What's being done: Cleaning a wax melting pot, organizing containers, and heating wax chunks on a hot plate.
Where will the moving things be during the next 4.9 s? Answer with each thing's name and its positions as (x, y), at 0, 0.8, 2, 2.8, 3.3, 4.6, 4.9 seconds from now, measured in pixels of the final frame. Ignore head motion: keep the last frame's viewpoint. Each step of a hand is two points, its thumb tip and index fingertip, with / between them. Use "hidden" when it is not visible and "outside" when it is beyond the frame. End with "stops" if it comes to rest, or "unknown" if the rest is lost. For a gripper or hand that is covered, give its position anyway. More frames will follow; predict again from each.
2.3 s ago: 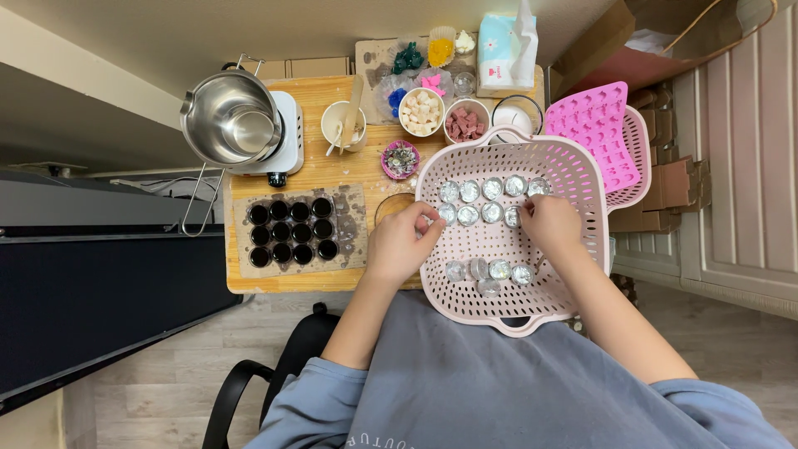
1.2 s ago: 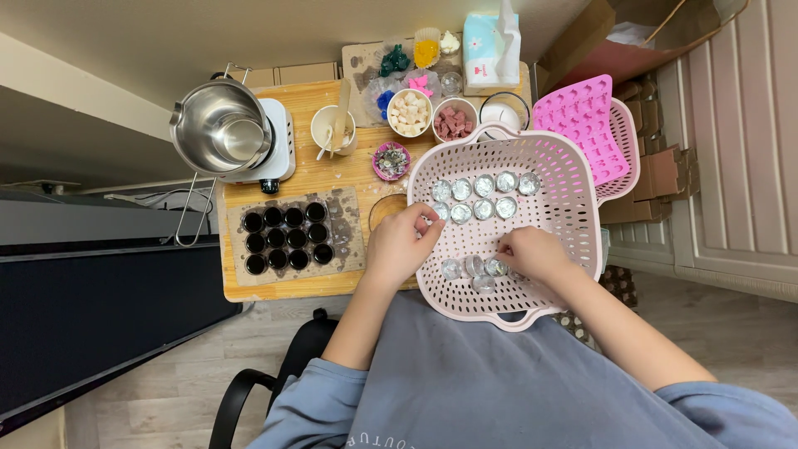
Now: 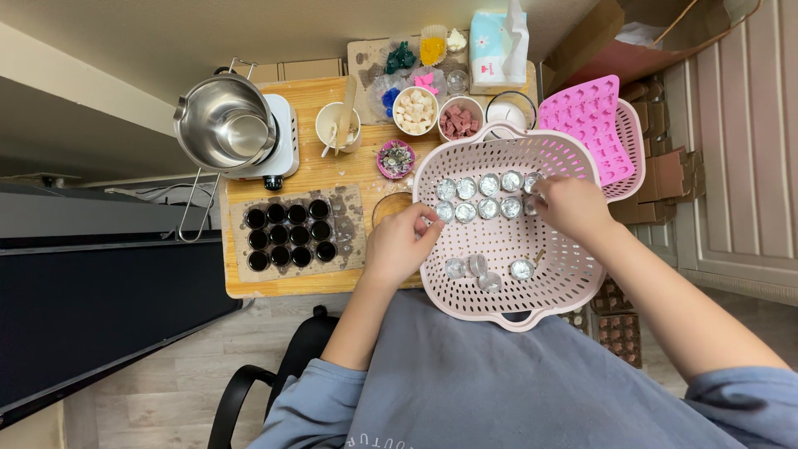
small silver-lidded jar: (521, 269) (512, 260) (445, 231) stops
small silver-lidded jar: (454, 268) (454, 268) (454, 272) (470, 235) stops
small silver-lidded jar: (476, 264) (476, 264) (476, 264) (476, 264) (476, 264) (488, 230) (488, 229)
left hand: (440, 225)/(434, 222) (437, 223)/(428, 220) (436, 224)/(427, 221) (440, 231)/(433, 227) (444, 232)/(436, 227) (455, 239)/(446, 232) (466, 247)/(457, 240)
right hand: (534, 202)/(538, 194) (526, 254)/(529, 253) (458, 269)/(470, 267) (481, 234)/(490, 234) (479, 233)/(495, 237) (496, 238)/(503, 236) (493, 234)/(502, 234)

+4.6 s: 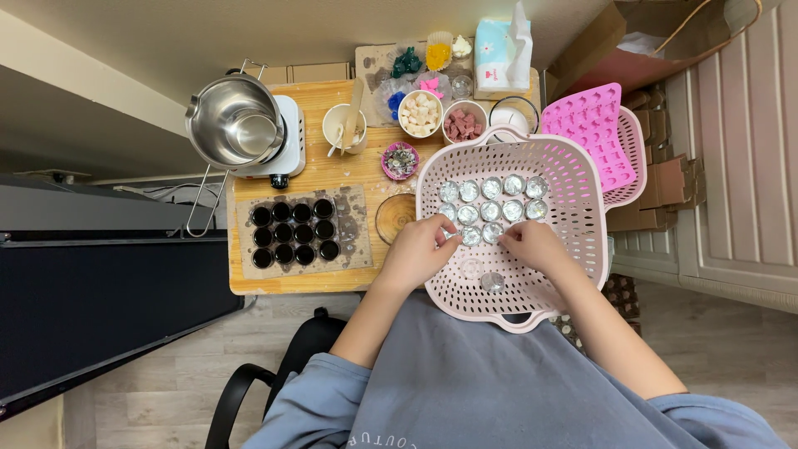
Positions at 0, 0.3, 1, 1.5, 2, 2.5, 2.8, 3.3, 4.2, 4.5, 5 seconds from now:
small clear jar: (471, 267) (471, 267) hidden hidden (505, 231) stops
small silver-lidded jar: (493, 282) (493, 282) (493, 282) (493, 282) (493, 282) (498, 277) (507, 268) (525, 252) (529, 226) stops
left hand: (461, 239)/(452, 232) (471, 247)/(462, 240) (467, 262)/(470, 262) (500, 226)/(496, 226) (496, 220)/(492, 221) (493, 271)/(514, 271) (495, 276)/(506, 274) (518, 241)/(530, 239) (511, 220)/(513, 213) (503, 256)/(515, 253) (496, 259)/(504, 252)
right hand: (500, 240)/(508, 239) (497, 236)/(506, 237) (526, 239)/(530, 238) (573, 226)/(578, 224) (580, 230)/(582, 231) (581, 232)/(581, 230) (580, 234)/(582, 233) (582, 236)/(583, 235) (584, 243)/(584, 242) (564, 243)/(564, 240) (563, 248)/(563, 244)

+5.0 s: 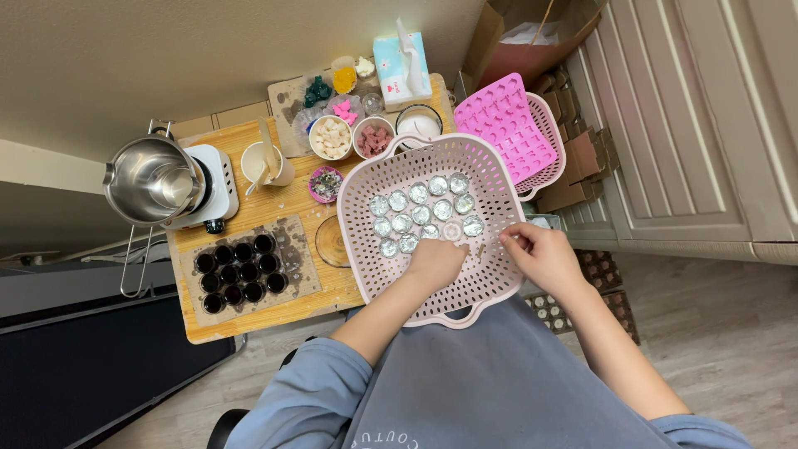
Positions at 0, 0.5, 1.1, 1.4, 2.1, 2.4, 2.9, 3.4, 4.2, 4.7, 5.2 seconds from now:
white paper cup: (373, 137) (373, 137) (373, 137) (363, 141) (373, 128) (372, 119) (246, 164) (131, 221) (129, 182) (148, 178) (150, 180)
pink wax chunks: (373, 140) (373, 140) (373, 140) (364, 142) (377, 124) (377, 117) (277, 159) (187, 212) (184, 169) (198, 169) (194, 194)
left hand: (454, 262)/(461, 254) (451, 262)/(451, 255) (428, 257)/(424, 228) (370, 248)/(328, 204) (301, 250)/(257, 209) (300, 242)/(263, 199) (302, 217)/(246, 160) (215, 233)/(158, 194) (180, 261)/(145, 241) (213, 255)/(219, 261) (210, 256)/(215, 263)
right hand: (503, 241)/(505, 237) (485, 254)/(491, 254) (425, 198)/(434, 182) (368, 158)/(373, 109) (371, 148)/(395, 111) (373, 132)/(389, 92) (292, 185)/(255, 106) (185, 264)/(172, 141) (197, 190)/(151, 152) (216, 177)/(160, 152) (210, 165)/(160, 155)

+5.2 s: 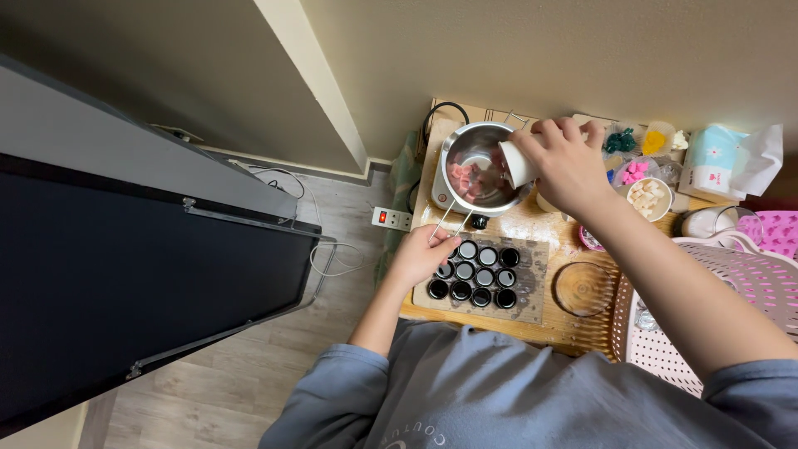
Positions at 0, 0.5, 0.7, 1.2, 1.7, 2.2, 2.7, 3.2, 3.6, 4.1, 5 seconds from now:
white paper cup: (519, 162) (505, 156) (506, 152) (510, 152) (520, 151) (710, 185) (743, 220) (696, 222) (691, 225) (698, 225) (698, 225)
left hand: (458, 241)/(450, 247) (459, 241)/(450, 247) (459, 241)/(451, 247) (458, 241)/(450, 246) (457, 241)/(448, 243) (451, 227)/(431, 199) (524, 225)/(504, 187) (551, 253)/(536, 213) (533, 245)/(518, 204) (461, 228)/(440, 199) (459, 242)/(440, 223)
right hand: (543, 170)/(515, 138) (530, 161)/(493, 134) (517, 161)/(484, 140) (525, 164)/(488, 141) (533, 166)/(522, 126) (655, 208)/outside (710, 239)/(779, 196) (670, 245)/(726, 202) (672, 242)/(708, 207) (654, 231)/(672, 223) (479, 222)/(495, 237)

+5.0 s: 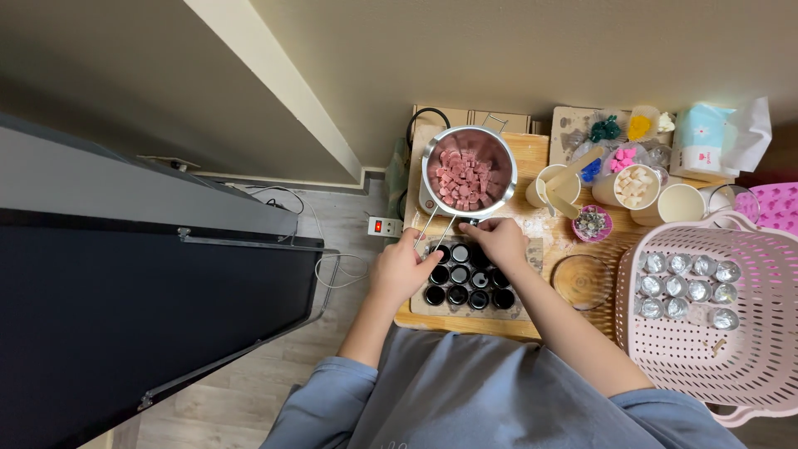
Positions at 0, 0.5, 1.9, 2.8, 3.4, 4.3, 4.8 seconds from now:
left hand: (440, 255)/(420, 238) (439, 254)/(422, 241) (381, 234)/(405, 248) (475, 230)/(469, 246) (475, 229)/(470, 240) (531, 254)/(514, 259) (556, 222)/(540, 226)
right hand: (462, 229)/(480, 241) (457, 231)/(476, 240) (470, 229)/(481, 236) (530, 251)/(527, 252) (543, 265)/(536, 265) (575, 215)/(586, 219) (579, 216)/(588, 220)

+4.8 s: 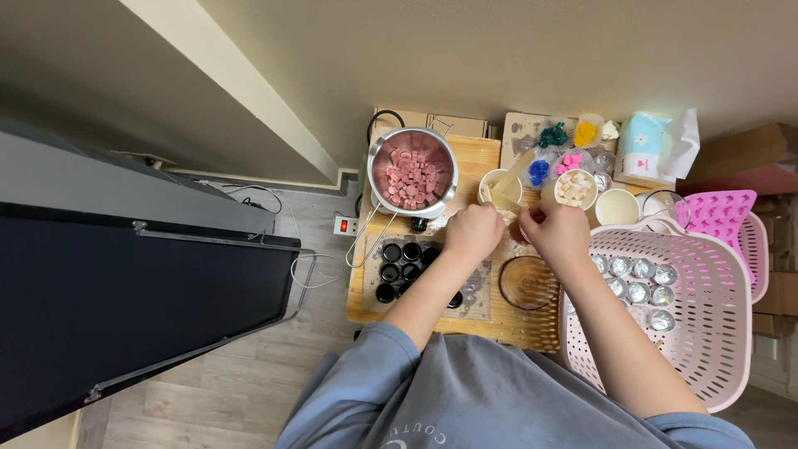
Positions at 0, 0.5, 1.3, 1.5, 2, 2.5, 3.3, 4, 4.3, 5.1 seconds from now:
wooden stirring stick: (506, 202) (520, 196) (536, 181) (529, 167) (451, 179) (428, 183) (431, 188) (420, 188) (436, 179) (424, 155)
left hand: (502, 216)/(488, 220) (494, 217)/(485, 218) (495, 244)/(477, 246) (455, 237)/(444, 239) (380, 218)/(368, 207) (399, 224)/(403, 240) (386, 214)/(403, 244) stops
right hand: (521, 210)/(531, 214) (540, 202)/(546, 198) (586, 203)/(580, 205) (567, 203)/(556, 200) (480, 182)/(474, 172) (449, 187)/(449, 180) (451, 193)/(458, 191) (444, 191)/(447, 190) (453, 185)/(457, 186) (448, 174)/(445, 166)

